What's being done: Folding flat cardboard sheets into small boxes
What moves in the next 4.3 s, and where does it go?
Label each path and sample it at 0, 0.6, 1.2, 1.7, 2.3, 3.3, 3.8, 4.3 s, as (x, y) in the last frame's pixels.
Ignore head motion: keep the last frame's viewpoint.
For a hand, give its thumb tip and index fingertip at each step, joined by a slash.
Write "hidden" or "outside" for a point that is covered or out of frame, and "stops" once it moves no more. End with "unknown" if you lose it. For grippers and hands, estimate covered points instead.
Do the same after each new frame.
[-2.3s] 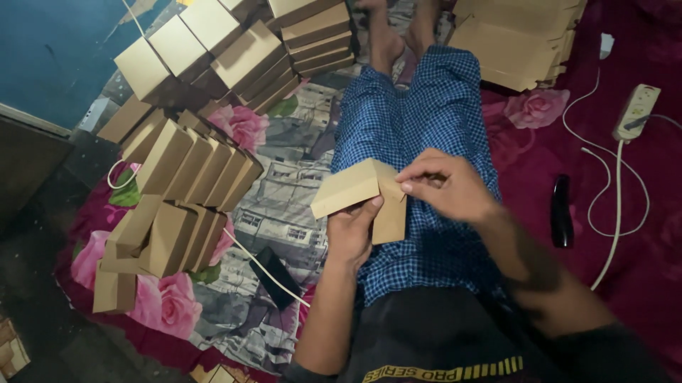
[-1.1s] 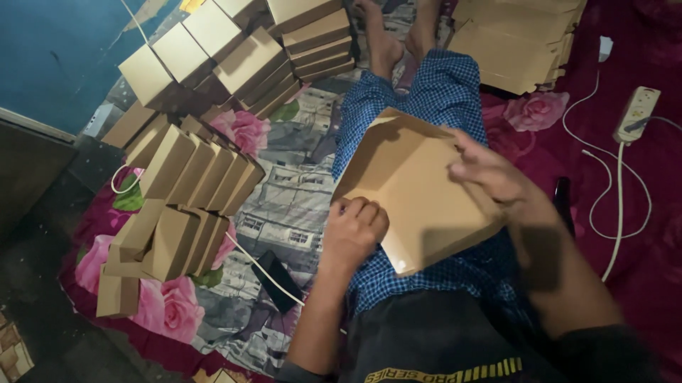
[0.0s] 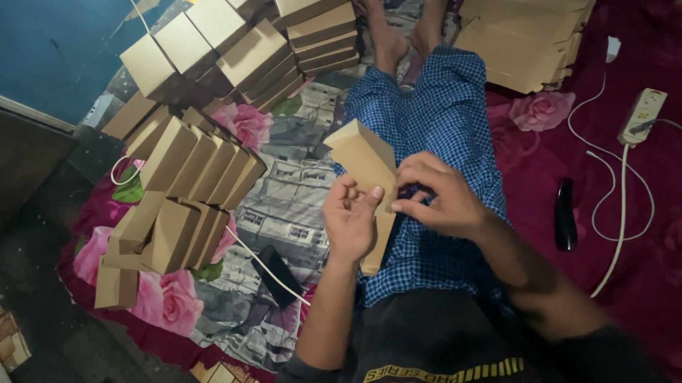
brown cardboard folding box: (369, 176) (372, 156) (366, 165) (362, 162) (372, 170) (363, 165) (337, 175) (349, 188)
left hand: (380, 188)/(369, 176) (382, 189)/(379, 187) (378, 197)/(369, 191) (380, 195)/(378, 198) (382, 207)/(379, 205) (381, 199)/(380, 210) (381, 209)/(385, 193) (386, 216)/(387, 216)
right hand: (394, 204)/(394, 182) (396, 192)/(414, 189) (390, 200)/(401, 192) (393, 188)/(404, 185) (399, 202)/(405, 191) (397, 192)/(399, 180) (403, 199)/(399, 162) (407, 185)/(404, 189)

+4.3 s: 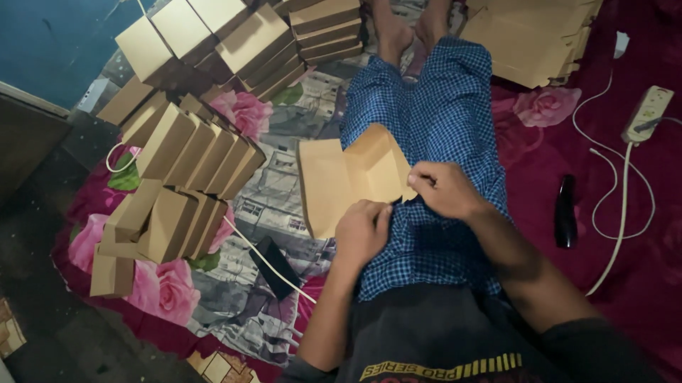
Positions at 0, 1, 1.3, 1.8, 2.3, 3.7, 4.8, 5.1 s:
brown cardboard folding box: (352, 179) (354, 190) (357, 186) (358, 186) (357, 180) stops
left hand: (388, 209)/(389, 208) (383, 199)/(382, 194) (380, 194)/(378, 191) (386, 197)/(383, 195) (385, 195)/(379, 188) stops
right hand: (410, 178)/(408, 182) (389, 189)/(383, 180) (394, 193)/(395, 168) (391, 196)/(396, 166) (392, 190)/(395, 164) (391, 187)/(398, 163) (394, 195)/(403, 162) (395, 200)/(402, 162)

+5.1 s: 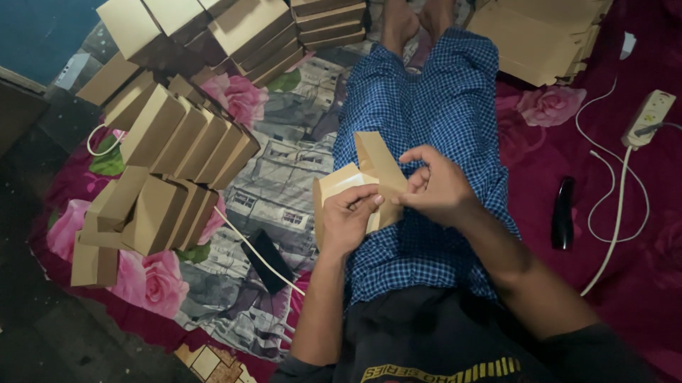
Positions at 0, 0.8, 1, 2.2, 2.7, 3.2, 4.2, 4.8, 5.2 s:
brown cardboard folding box: (360, 179) (340, 185) (351, 178) (348, 194) (322, 180) (329, 178) (337, 163) (335, 169) (320, 174)
left hand: (381, 197)/(377, 186) (394, 208)/(403, 202) (402, 228)/(408, 224) (345, 176)/(314, 157) (332, 177)/(332, 157) (337, 181)/(314, 173) (366, 178)/(358, 170) (379, 174)/(361, 177) (362, 178)/(360, 191)
right hand: (395, 200)/(402, 160) (403, 207)/(403, 172) (423, 180)/(418, 142) (390, 198)/(404, 162) unknown

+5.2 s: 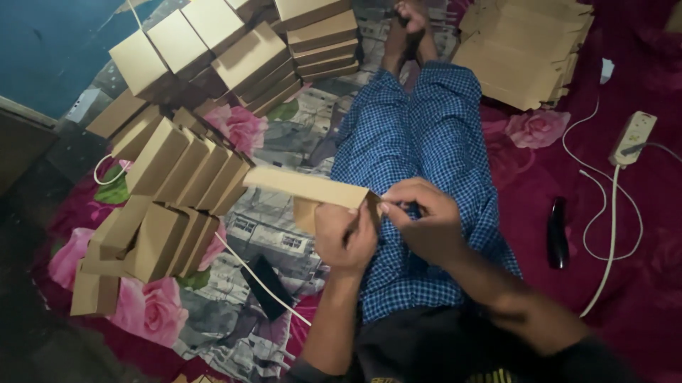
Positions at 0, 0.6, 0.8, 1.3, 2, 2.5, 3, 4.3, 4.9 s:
brown cardboard folding box: (320, 196) (312, 191) (312, 194) (309, 197) (323, 197) (330, 197) (334, 195) (358, 194) (367, 183)
left hand: (360, 198)/(358, 211) (364, 198)/(352, 199) (366, 199)/(351, 200) (365, 202)/(355, 197) (358, 206)/(354, 200) (363, 206)/(358, 197) (352, 209)/(345, 192) (377, 210)/(339, 190) (378, 201)/(343, 183)
right hand: (381, 201)/(384, 196) (374, 206)/(377, 199) (370, 210)/(376, 202) (368, 210)/(373, 199) (369, 213)/(372, 202) (373, 208)/(377, 200) (375, 206)/(375, 201) (383, 206)/(381, 200) (381, 208)/(390, 194)

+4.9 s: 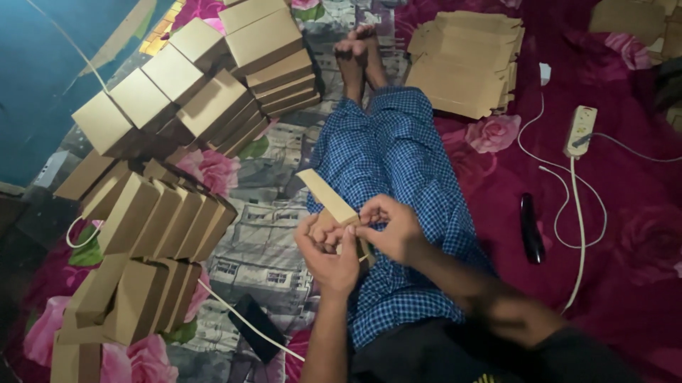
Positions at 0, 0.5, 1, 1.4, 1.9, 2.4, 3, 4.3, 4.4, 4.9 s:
brown cardboard folding box: (336, 209) (324, 222) (314, 227) (345, 214) (315, 204) (310, 191) (307, 205) (311, 196) (312, 195) (323, 197)
left hand: (348, 224)/(311, 212) (356, 232)/(348, 230) (356, 234)/(346, 222) (387, 265)/(389, 274) (352, 222)/(345, 205) (350, 211)/(342, 201) (361, 220)/(339, 199) (356, 221)/(347, 205) (373, 217)/(357, 204) (377, 229)/(373, 205)
right hand: (353, 230)/(359, 215) (363, 238)/(361, 216) (371, 236)/(365, 220) (385, 204)/(386, 178) (377, 208)/(378, 180) (369, 229)/(365, 218) (366, 219)/(368, 213) (369, 212)/(370, 205) (368, 209)/(361, 204) (379, 211)/(375, 190)

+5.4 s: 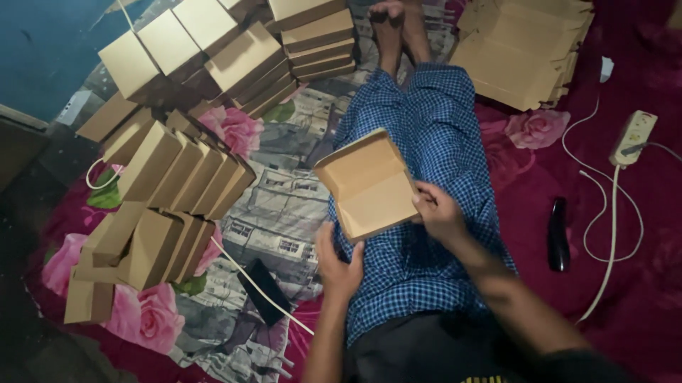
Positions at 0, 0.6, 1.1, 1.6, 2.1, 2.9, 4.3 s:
brown cardboard folding box: (368, 186) (373, 191) (383, 219) (390, 230) (391, 231) (394, 231) (387, 241)
left hand: (360, 244)/(331, 224) (349, 242)/(346, 234) (338, 238)/(331, 226) (345, 241)/(349, 233) (347, 238)/(349, 231) (350, 249)/(345, 234) (368, 260)/(367, 232)
right hand: (414, 196)/(415, 183) (434, 210)/(429, 187) (437, 213)/(435, 197) (443, 224)/(436, 213) (438, 216)/(435, 211) (440, 219)/(441, 205) (411, 263)/(401, 262)

